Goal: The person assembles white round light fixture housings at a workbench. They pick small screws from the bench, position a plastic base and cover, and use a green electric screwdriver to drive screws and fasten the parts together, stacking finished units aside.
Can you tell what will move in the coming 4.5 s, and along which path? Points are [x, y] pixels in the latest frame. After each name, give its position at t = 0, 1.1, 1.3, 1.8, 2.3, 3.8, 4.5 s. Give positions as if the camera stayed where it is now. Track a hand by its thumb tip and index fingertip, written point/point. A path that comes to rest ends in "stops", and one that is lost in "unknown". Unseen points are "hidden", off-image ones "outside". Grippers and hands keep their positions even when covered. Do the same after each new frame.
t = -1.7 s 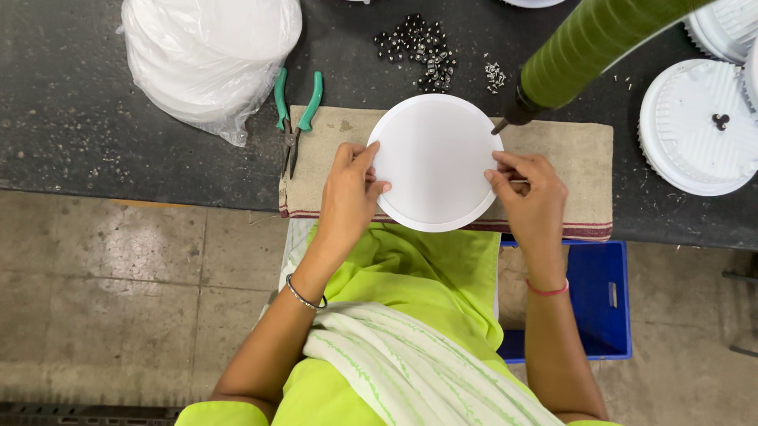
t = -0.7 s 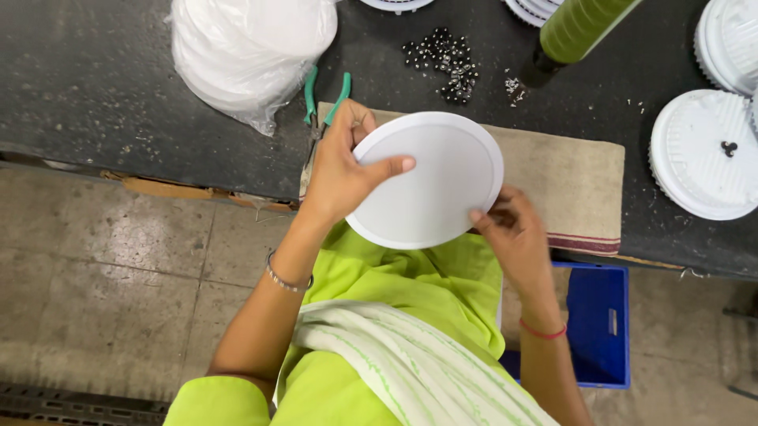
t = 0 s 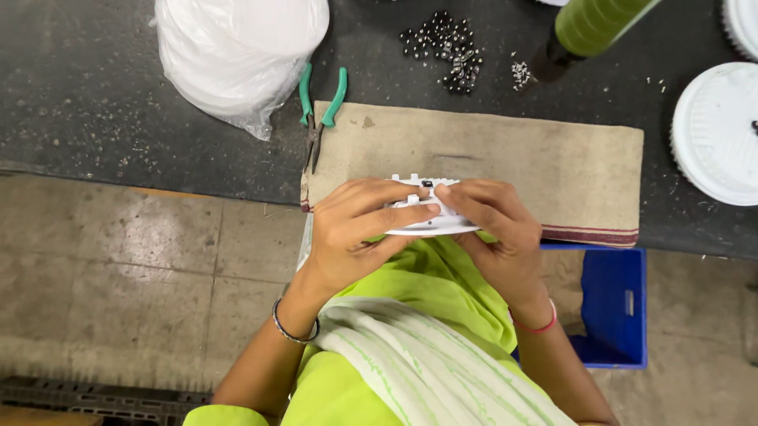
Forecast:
white round light fixture housing: [424, 208] [415, 212] [416, 211] [416, 208] [381, 151] [454, 209] [441, 216]
left hand: [415, 231]/[428, 209] [403, 239]/[417, 220] [405, 238]/[419, 219] [402, 231]/[412, 210] [354, 147]/[340, 123] [428, 229]/[457, 213] [433, 240]/[449, 192]
right hand: [443, 227]/[444, 193] [436, 233]/[431, 198] [441, 232]/[433, 197] [435, 228]/[448, 186] [399, 193]/[461, 134] [519, 86]/[526, 81] [506, 241]/[492, 228]

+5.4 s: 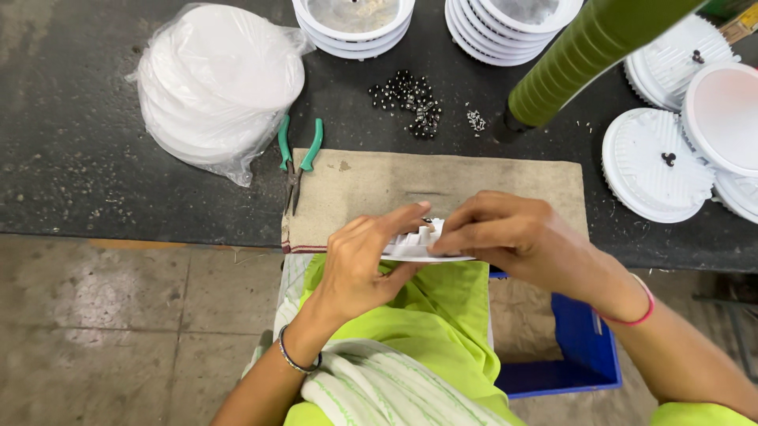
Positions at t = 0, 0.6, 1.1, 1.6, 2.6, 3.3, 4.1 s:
white round light fixture housing: [417, 241] [429, 225] [428, 216] [426, 217] [429, 217] stops
green electric screwdriver: [580, 54] [580, 18] [632, 184] [602, 181] [594, 185] [594, 189] [590, 196]
left hand: [416, 259]/[420, 207] [422, 243]/[429, 215] [424, 235]/[432, 207] [425, 235]/[434, 208] [428, 233]/[438, 208] stops
right hand: [468, 253]/[440, 243] [539, 4]/[538, 16] [603, 158]/[579, 193] [603, 150]/[574, 188] [627, 147]/[587, 190] [634, 151]/[589, 196] [626, 161]/[588, 200]

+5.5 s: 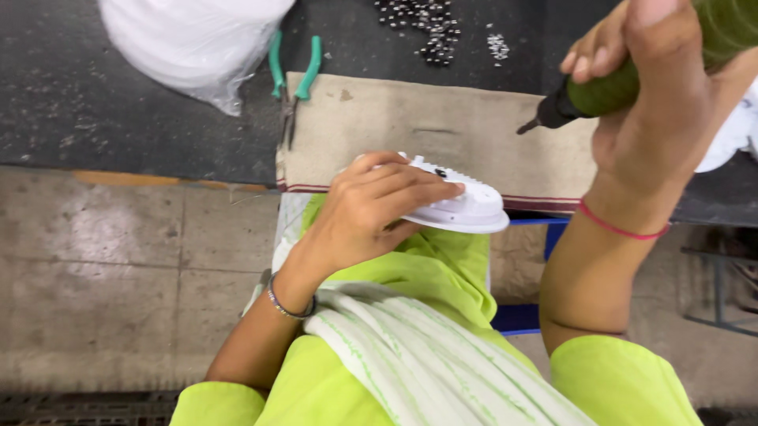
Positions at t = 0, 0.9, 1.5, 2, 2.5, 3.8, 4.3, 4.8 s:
white round light fixture housing: [436, 198] [427, 192] [435, 187] [430, 195] [436, 200] [441, 182] [438, 169] [440, 166]
green electric screwdriver: [646, 66] outside outside outside outside outside [710, 22] [672, 136]
left hand: [413, 218]/[453, 189] [408, 216]/[437, 204] [411, 204]/[442, 190] [431, 222]/[460, 197] [456, 229]/[476, 197] [435, 204]/[456, 183] [433, 187]/[446, 163] [434, 186]/[449, 160]
right hand: [731, 41]/[668, 37] [346, 65]/[342, 58] [356, 54]/[352, 48] [564, 182]/[565, 172] [495, 233]/[491, 218] [538, 130]/[565, 106] outside/[668, 7] [757, 77]/[664, 145]

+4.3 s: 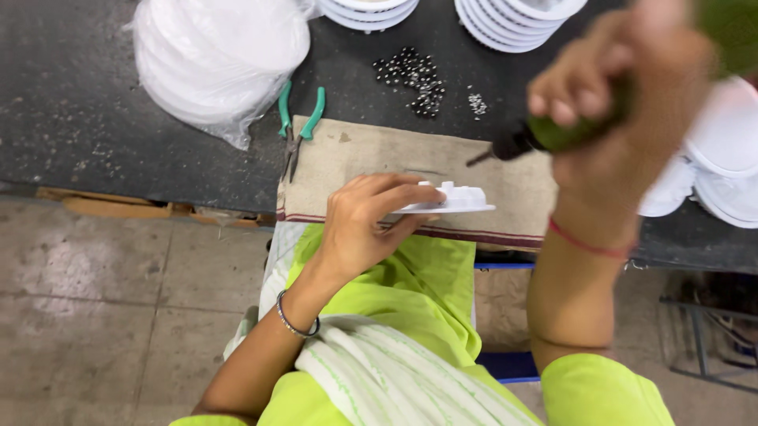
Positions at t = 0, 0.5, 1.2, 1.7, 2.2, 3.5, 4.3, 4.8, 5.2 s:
white round light fixture housing: [426, 199] [428, 196] [439, 195] [438, 198] [388, 183] [420, 222] [370, 181] [364, 181] [364, 171]
green electric screwdriver: [634, 85] [610, 163] [607, 158] [624, 147] [558, 87] stops
left hand: [422, 217]/[434, 193] [422, 215]/[436, 190] [438, 212]/[435, 158] [436, 216]/[439, 158] [366, 188]/[344, 153] [389, 235]/[429, 221] [322, 165]/[310, 142] [308, 157]/[313, 143] [319, 157]/[344, 161]
right hand: [635, 27]/[602, 73] [657, 116]/[606, 172] [632, 116]/[606, 159] [610, 112]/[596, 162] [555, 153]/[545, 115] [521, 222]/[524, 196] [389, 227]/[413, 180] [431, 196]/[401, 192] [441, 217]/[402, 193]

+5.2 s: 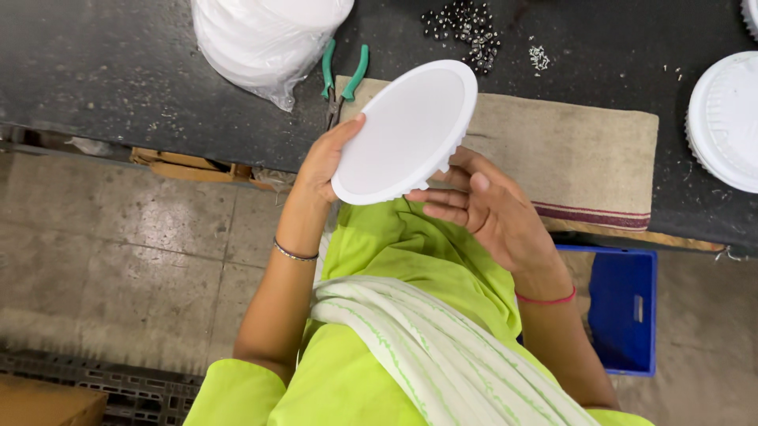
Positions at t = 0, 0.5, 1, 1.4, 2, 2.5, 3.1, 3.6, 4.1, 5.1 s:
white round light fixture housing: [405, 133] [399, 136] [454, 146] [463, 176] [461, 176] [477, 175] [469, 179] [464, 175] [463, 182] [461, 186]
left hand: [360, 117]/[385, 122] [365, 124]/[390, 127] [414, 165]/[423, 120] [427, 188]/[462, 165] [437, 198]/[462, 181] [447, 192]/[467, 171] [458, 201]/[477, 183] [451, 198]/[464, 177] [473, 210]/[486, 185] [487, 220]/[506, 201]
right hand: [477, 174]/[439, 151] [465, 189]/[437, 155] [468, 189]/[533, 142] [484, 197]/[497, 170] [480, 198]/[488, 172] [631, 138]/[638, 122] [537, 75]/[545, 77] [567, 83]/[568, 83] [512, 215]/[505, 201] [522, 217]/[531, 212]

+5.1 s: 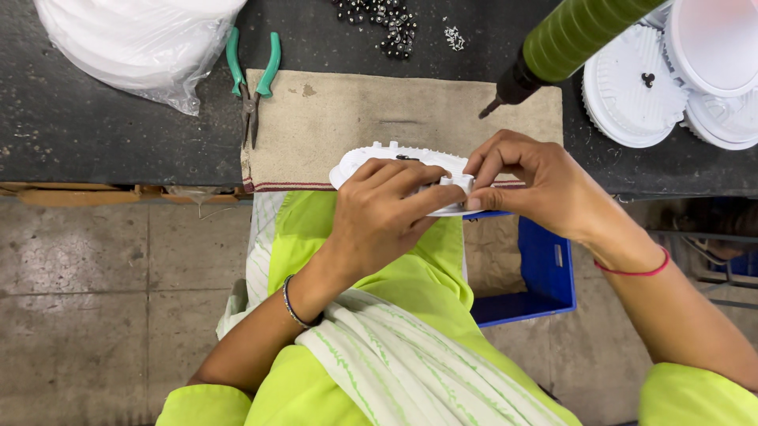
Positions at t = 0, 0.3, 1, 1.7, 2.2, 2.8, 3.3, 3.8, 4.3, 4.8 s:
white round light fixture housing: [411, 181] [412, 169] [409, 153] [430, 164] [428, 165] [423, 179] [419, 181] [414, 177] [413, 176] [420, 163]
left hand: [440, 211]/[458, 191] [419, 195]/[432, 171] [397, 172]/[396, 147] [418, 185]/[428, 168] [416, 186]/[429, 167] [425, 208]/[448, 176] [436, 210]/[453, 177] [437, 203]/[448, 179] [432, 202]/[448, 182] [415, 186]/[426, 163]
right hand: [472, 203]/[480, 196] [507, 154]/[521, 151] [545, 57]/[559, 56] [511, 31]/[515, 22] [501, 23]/[497, 25] [499, 189]/[491, 176] [480, 205]/[475, 195] [473, 195]/[472, 186] [464, 193]/[477, 178] [488, 124]/[501, 111]

